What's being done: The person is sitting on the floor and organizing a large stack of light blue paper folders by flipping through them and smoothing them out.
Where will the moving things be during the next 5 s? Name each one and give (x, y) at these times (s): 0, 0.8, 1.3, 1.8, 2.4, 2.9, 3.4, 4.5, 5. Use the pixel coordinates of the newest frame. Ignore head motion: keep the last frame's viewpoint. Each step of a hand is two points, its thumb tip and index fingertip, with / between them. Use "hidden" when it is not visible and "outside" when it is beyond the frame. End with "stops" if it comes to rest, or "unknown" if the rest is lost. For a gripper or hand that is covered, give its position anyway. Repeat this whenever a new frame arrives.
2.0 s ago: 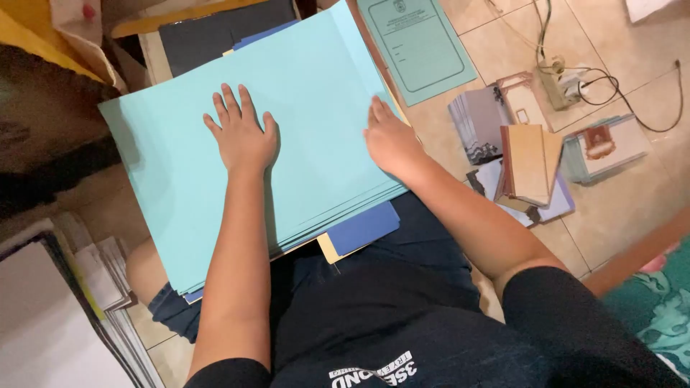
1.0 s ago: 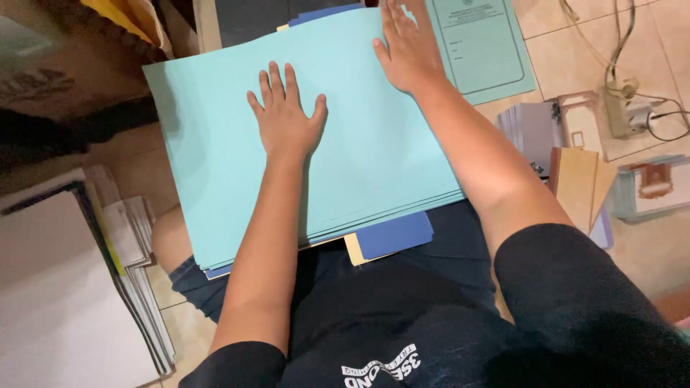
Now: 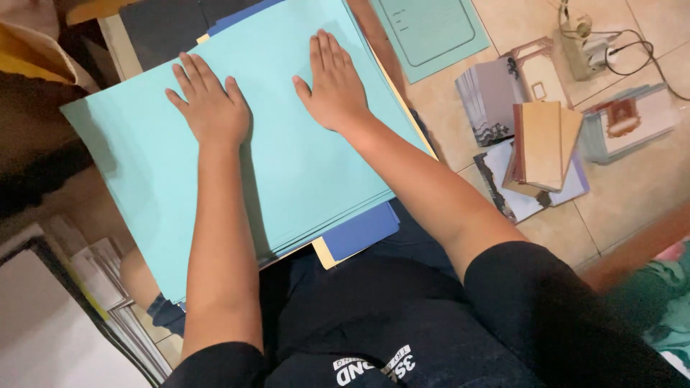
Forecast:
light blue printed paper folder: (430, 30) (430, 30) (427, 19) (433, 25) (436, 31) (435, 30) hidden (275, 166) (282, 156)
left hand: (226, 79)/(192, 57) (243, 115)/(223, 87) (243, 116)/(223, 87) (243, 115)/(224, 87) (242, 117)/(224, 88) (239, 117)/(223, 87) (256, 119)/(248, 96) (268, 178)/(247, 145) (261, 167)/(245, 138)
right hand: (296, 76)/(314, 38) (416, 69)/(420, 59) (429, 62)/(429, 58) (426, 60)/(434, 60) (445, 64)/(427, 63) (418, 70)/(430, 62) unknown

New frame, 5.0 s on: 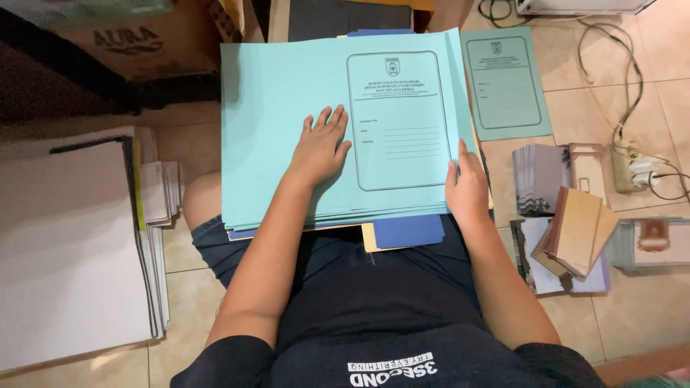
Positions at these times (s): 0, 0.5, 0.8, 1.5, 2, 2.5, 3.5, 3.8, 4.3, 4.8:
light blue printed paper folder: (401, 121) (399, 116) (371, 103) (361, 123) stops
left hand: (350, 142)/(346, 117) (350, 140)/(344, 116) (329, 133)/(335, 107) (349, 82)/(347, 60) (350, 108)/(348, 85) (350, 107)/(347, 85) (377, 123)/(363, 85) (375, 120)/(360, 87) (377, 123)/(360, 88) (371, 115)/(361, 90)
right hand: (453, 162)/(462, 142) (474, 137)/(452, 125) (362, 158)/(360, 129) (360, 148)/(351, 121) (400, 151)/(403, 124) (458, 196)/(449, 167) (418, 103)/(442, 77) (421, 85)/(438, 59) (413, 110)/(436, 83) (427, 120)/(448, 98)

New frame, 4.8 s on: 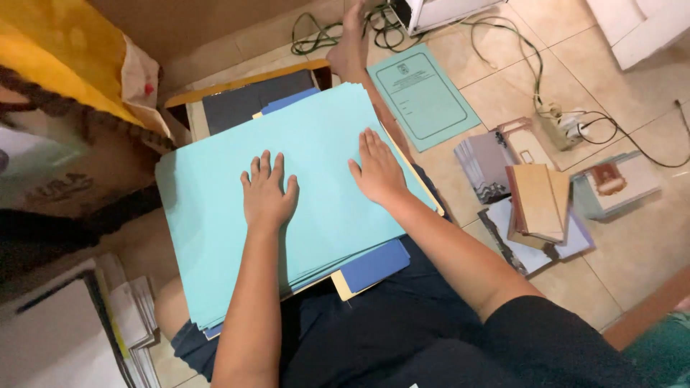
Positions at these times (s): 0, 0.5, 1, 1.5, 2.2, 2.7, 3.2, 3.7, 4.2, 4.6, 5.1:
light blue printed paper folder: (423, 97) (423, 97) (423, 97) (423, 97) (423, 97) (423, 97) (423, 97) (423, 97) (423, 97) (423, 97) (429, 109)
left hand: (295, 178)/(282, 158) (277, 173)/(261, 155) (270, 178)/(259, 159) (256, 183)/(246, 165) (263, 187)/(246, 165) (269, 153)/(258, 134) (275, 174)/(267, 152) (276, 174)/(267, 152) (282, 165)/(259, 149) (287, 165)/(261, 150) (294, 169)/(269, 150)
right hand: (348, 163)/(360, 138) (350, 261)/(334, 227) (315, 233)/(304, 211) (292, 223)/(281, 196) (309, 237)/(295, 210) (313, 211)/(304, 183) (380, 204)/(383, 173) (340, 126)/(342, 103) (376, 193)/(380, 163) (377, 188)/(381, 158) (417, 146)/(425, 140)

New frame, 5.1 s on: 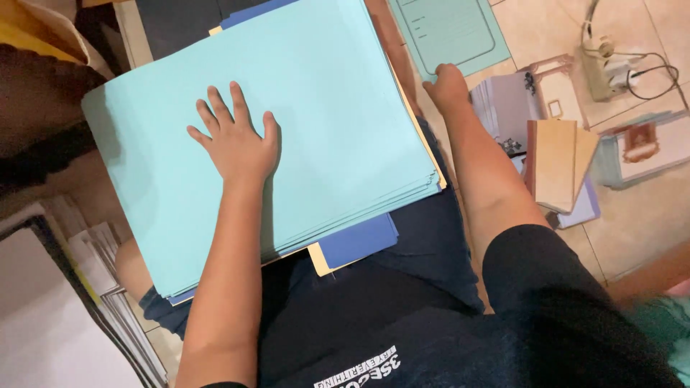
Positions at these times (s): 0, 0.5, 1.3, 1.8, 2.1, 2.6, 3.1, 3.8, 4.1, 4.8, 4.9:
light blue printed paper folder: (450, 30) (451, 37) (333, 86) (270, 123) (309, 125) (311, 124) (305, 126) (304, 126) (301, 121) (301, 127) (300, 118)
left hand: (265, 115)/(232, 85) (265, 115)/(232, 84) (269, 131)/(267, 102) (238, 150)/(199, 114) (252, 165)/(226, 132) (270, 184)/(251, 140) (267, 184)/(248, 140) (286, 179)/(284, 144) (306, 153)/(300, 153) (338, 154)/(338, 145) (324, 150)/(327, 146)
right hand: (426, 81)/(437, 73) (430, 83)/(443, 83) (336, 178)/(329, 174) (369, 155)/(381, 124) (390, 148)/(396, 112) (393, 138)/(401, 117) (384, 141)/(389, 123) (387, 138)/(371, 133) (354, 165)/(356, 134) (354, 160)/(354, 139) (368, 148)/(365, 139)

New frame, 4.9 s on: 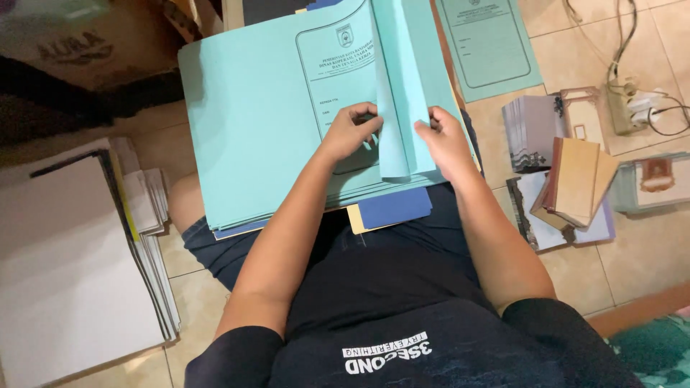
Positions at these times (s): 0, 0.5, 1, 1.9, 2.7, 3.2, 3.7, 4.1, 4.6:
light blue printed paper folder: (364, 88) (315, 112) stops
left hand: (378, 120)/(380, 118) (191, 178)/(191, 171) (305, 121)/(302, 107) (327, 117)/(317, 91) (342, 123)/(316, 90) (354, 118)/(326, 81) (350, 112)/(325, 79) (343, 110)/(322, 80) (341, 111)/(323, 80)
right hand: (416, 124)/(414, 117) (441, 124)/(438, 118) (438, 125)/(437, 117) (422, 155)/(449, 108) (395, 114)/(417, 85) (381, 25)/outside (367, 145)/(378, 111) (386, 63)/(406, 35) (355, 48)/(372, 16)

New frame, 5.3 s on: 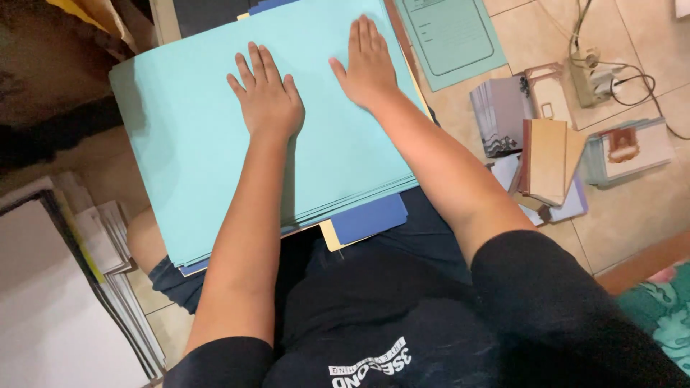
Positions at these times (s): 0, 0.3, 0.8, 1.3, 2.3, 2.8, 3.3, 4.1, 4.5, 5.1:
light blue printed paper folder: (453, 36) (453, 36) (453, 36) (453, 36) (457, 46) (454, 45) (463, 16) (337, 102) (332, 106) (324, 109)
left hand: (284, 75)/(259, 48) (283, 74)/(255, 48) (293, 83)/(263, 54) (291, 104)/(271, 74) (284, 112)/(268, 82) (281, 112)/(268, 83) (282, 112)/(274, 87) (275, 141)/(244, 102) (287, 151)/(272, 120) (292, 162)/(272, 127)
right hand: (334, 59)/(356, 23) (359, 100)/(371, 63) (333, 38)/(349, 1) (346, 78)/(360, 42) (430, 84)/(435, 80) (433, 81)/(434, 84) (477, 15)/(470, 22) (412, 134)/(423, 101) (410, 129)/(410, 105) (385, 140)/(395, 114)

